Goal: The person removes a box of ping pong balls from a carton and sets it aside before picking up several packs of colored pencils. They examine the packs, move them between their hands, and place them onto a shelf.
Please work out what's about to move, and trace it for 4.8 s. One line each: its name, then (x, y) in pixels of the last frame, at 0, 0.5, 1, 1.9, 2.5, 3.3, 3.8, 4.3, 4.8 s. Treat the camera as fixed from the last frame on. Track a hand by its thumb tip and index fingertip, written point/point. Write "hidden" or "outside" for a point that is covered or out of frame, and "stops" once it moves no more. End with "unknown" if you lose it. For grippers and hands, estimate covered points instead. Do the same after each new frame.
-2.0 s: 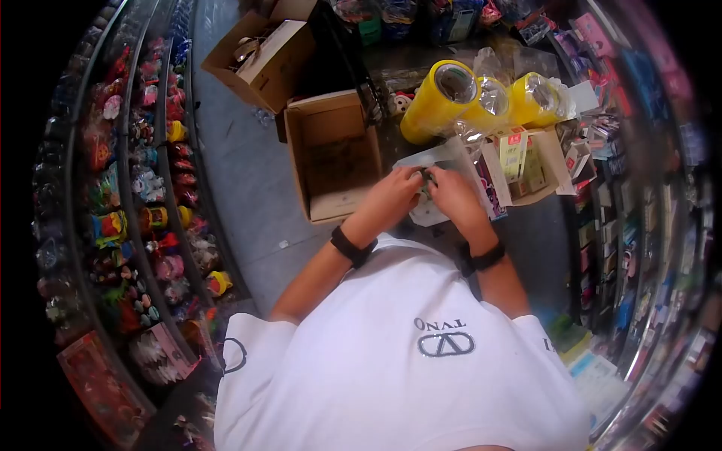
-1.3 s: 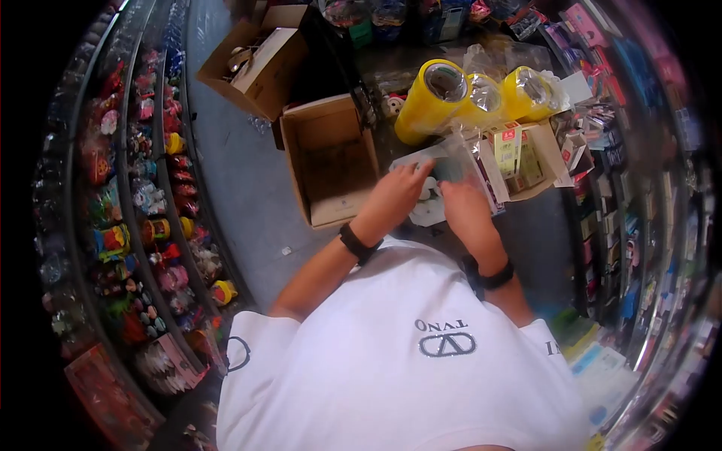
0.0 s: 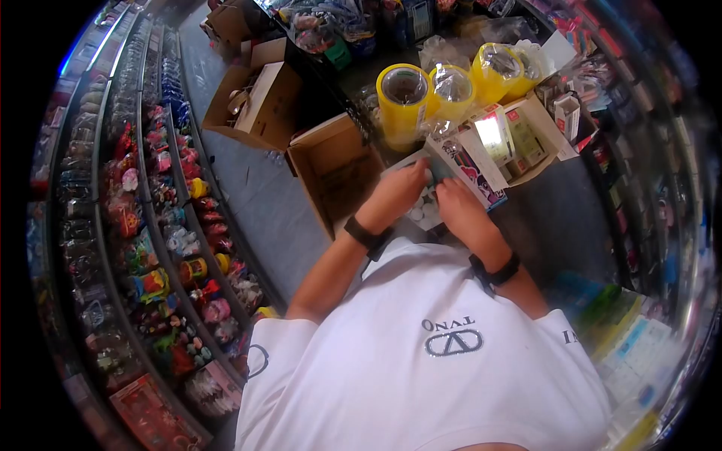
left hand: (424, 181)/(425, 168) (419, 191)/(420, 179) (399, 198)/(412, 173) (403, 207)/(407, 189) (392, 205)/(392, 185) (390, 202)/(392, 182) (400, 196)/(401, 170) (407, 194)/(399, 171) (389, 199)/(394, 175)
right hand: (442, 198)/(440, 196) (437, 192)/(430, 178) (436, 191)/(425, 177) (424, 187)/(420, 178) (419, 188)/(418, 176) (402, 203)/(403, 188) (420, 193)/(416, 185) (416, 191)/(414, 180) (419, 185)/(417, 174)

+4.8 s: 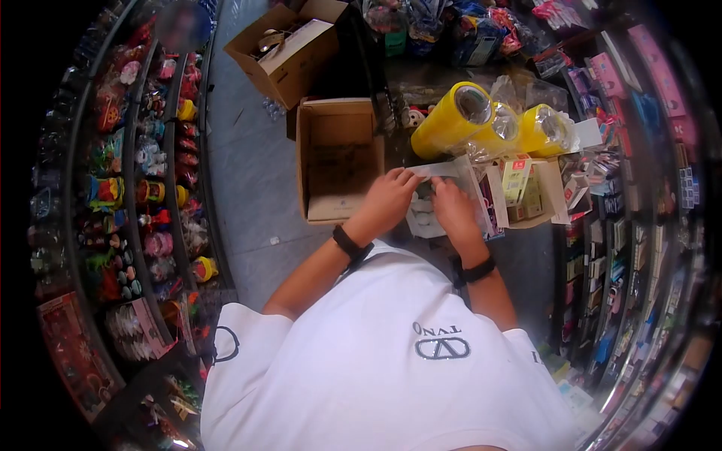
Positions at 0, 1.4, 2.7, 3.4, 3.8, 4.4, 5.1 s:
left hand: (406, 196)/(421, 176) (420, 195)/(418, 186) (413, 215)/(425, 184) (430, 221)/(447, 190) (427, 216)/(442, 188) (447, 211)/(463, 195) (457, 213)/(458, 204)
right hand: (436, 195)/(437, 184) (436, 193)/(443, 182) (436, 208)/(441, 188) (441, 216)/(447, 200) (458, 249)/(463, 225) (478, 246)/(482, 225) (478, 249)/(481, 228)

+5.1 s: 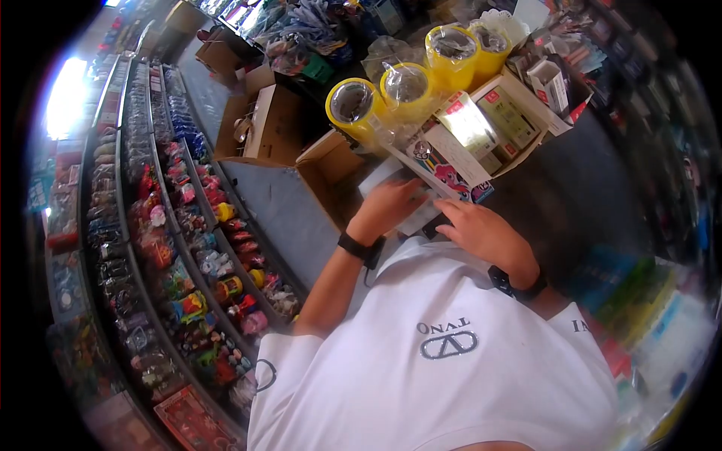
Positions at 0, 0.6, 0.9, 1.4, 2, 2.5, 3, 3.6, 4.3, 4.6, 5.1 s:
left hand: (421, 199)/(421, 188) (418, 192)/(420, 186) (406, 189)/(411, 182) (361, 215)/(365, 208) (357, 214)/(345, 187) (364, 198)/(362, 188) (356, 195)/(357, 181) (370, 203)/(363, 179) (367, 207)/(363, 184) (375, 212)/(365, 180) (379, 208)/(365, 178)
right hand: (442, 230)/(441, 204) (443, 228)/(439, 203) (442, 229)/(438, 204) (437, 234)/(433, 213) (400, 239)/(407, 218) (379, 224)/(367, 194) (385, 217)/(368, 196) (393, 218)/(369, 195) (390, 223)/(366, 199) (388, 217)/(371, 193) (374, 211)/(367, 189)

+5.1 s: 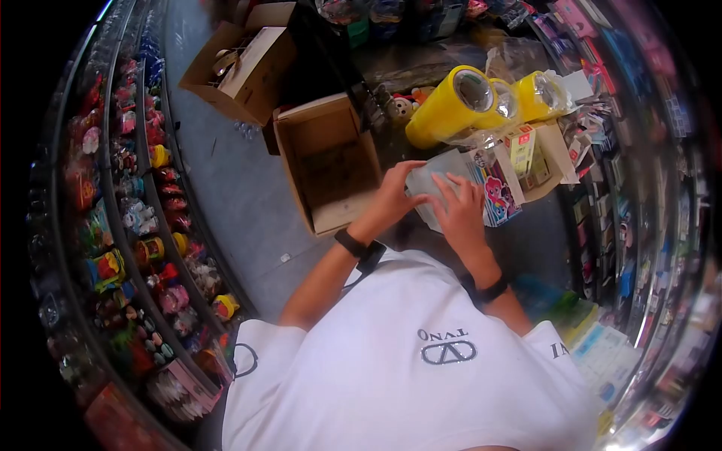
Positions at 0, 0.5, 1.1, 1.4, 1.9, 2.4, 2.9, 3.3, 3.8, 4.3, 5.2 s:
left hand: (427, 199)/(424, 164) (421, 201)/(421, 165) (418, 189)/(418, 166) (419, 190)/(418, 167) (422, 185)/(419, 167) (424, 184)/(419, 166) (434, 200)/(415, 161) (437, 214)/(414, 165) (437, 202)/(413, 165) (430, 206)/(428, 159) (443, 215)/(433, 210)
right hand: (434, 202)/(436, 177) (428, 189)/(426, 163) (426, 188)/(425, 165) (426, 190)/(421, 168) (432, 199)/(422, 170) (452, 236)/(448, 207) (453, 234)/(449, 207) (445, 235)/(442, 209) (448, 221)/(450, 198) (451, 225)/(458, 199) (475, 250)/(477, 230)

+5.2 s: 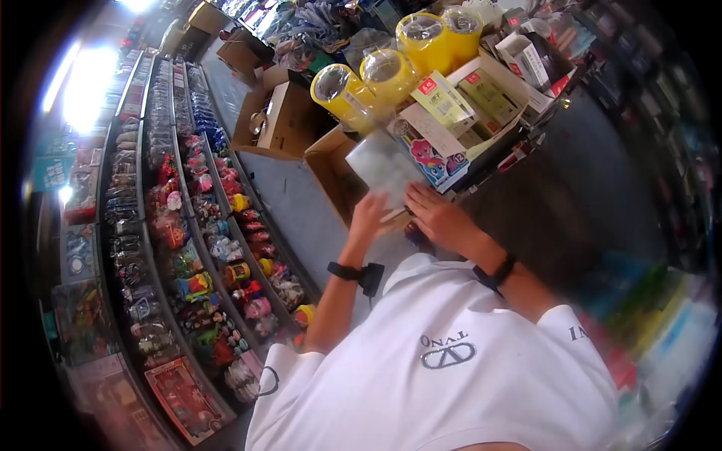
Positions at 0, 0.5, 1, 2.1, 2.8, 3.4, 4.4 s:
My Little Pony colored pencil pack: (426, 154) (426, 154) (426, 154) (436, 162) (435, 162) (418, 192) (446, 188)
left hand: (384, 193)/(387, 191) (381, 192)/(384, 189) (376, 208)/(347, 175) (396, 221)/(357, 188) (428, 220)/(420, 205) (405, 202)/(412, 196) (421, 215)/(424, 198)
right hand: (418, 219)/(409, 197) (467, 170)/(454, 149) (442, 172)/(440, 155) (452, 197)/(461, 155) (448, 194)/(461, 163) (445, 205)/(446, 184) (466, 205)/(458, 189)

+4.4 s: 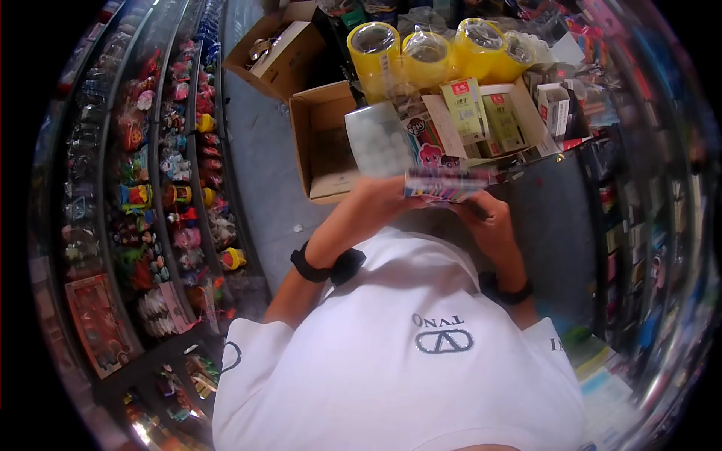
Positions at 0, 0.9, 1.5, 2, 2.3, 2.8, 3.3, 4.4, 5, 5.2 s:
My Little Pony colored pencil pack: (443, 186) (392, 143) (356, 129) (352, 127) (397, 135) (430, 172) (359, 164) (346, 162) (363, 175) (364, 176)
My Little Pony colored pencil pack: (429, 142) (429, 142) (429, 142) (429, 142) (429, 142) (429, 142) (436, 160) (420, 194) (382, 166) (378, 167)
left hand: (417, 203)/(426, 187) (385, 147)/(387, 139) (345, 130)/(346, 122) (347, 124)/(347, 118) (402, 149)/(400, 133) (423, 200)/(427, 185) (354, 185)/(354, 177) (339, 188)/(337, 176) (368, 189)/(370, 185) (375, 190)/(372, 185)
right hand: (456, 209)/(455, 192) (654, 368)/(650, 335) (623, 372)/(616, 358) (610, 357)/(602, 355) (504, 194)/(511, 168) (460, 209)/(460, 207) (467, 181)/(463, 200) (470, 218)/(465, 201) (416, 194)/(411, 198) (405, 198)/(408, 203)

